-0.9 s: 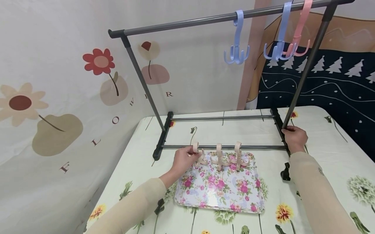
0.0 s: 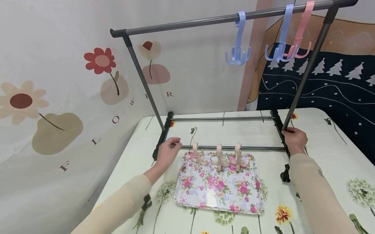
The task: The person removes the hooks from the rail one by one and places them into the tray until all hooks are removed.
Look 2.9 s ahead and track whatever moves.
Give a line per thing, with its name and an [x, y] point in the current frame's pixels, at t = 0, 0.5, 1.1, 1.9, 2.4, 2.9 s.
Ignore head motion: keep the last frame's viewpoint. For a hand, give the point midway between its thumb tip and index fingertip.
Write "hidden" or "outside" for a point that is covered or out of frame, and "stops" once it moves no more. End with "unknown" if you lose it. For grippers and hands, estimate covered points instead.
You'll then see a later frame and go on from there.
left hand: [176, 141] [150, 106] [144, 93] [146, 95] stops
right hand: [281, 131] [280, 131] [281, 131] [295, 112] [310, 66] [280, 40]

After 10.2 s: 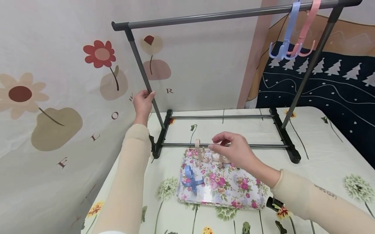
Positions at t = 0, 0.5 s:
right hand: [206, 145] [228, 103]

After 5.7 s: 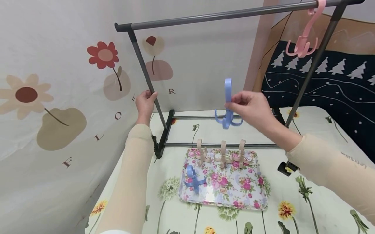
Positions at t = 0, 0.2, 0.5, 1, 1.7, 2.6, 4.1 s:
blue plastic hook: [228, 109] [225, 126] [222, 147] [219, 169] [218, 179] stops
right hand: [223, 105] [219, 123] [216, 144] [213, 168] [212, 178] [216, 175] [261, 98]

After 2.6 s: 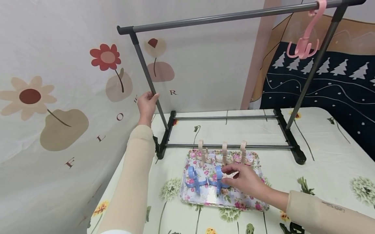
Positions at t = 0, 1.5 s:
right hand: [217, 176] [262, 99]

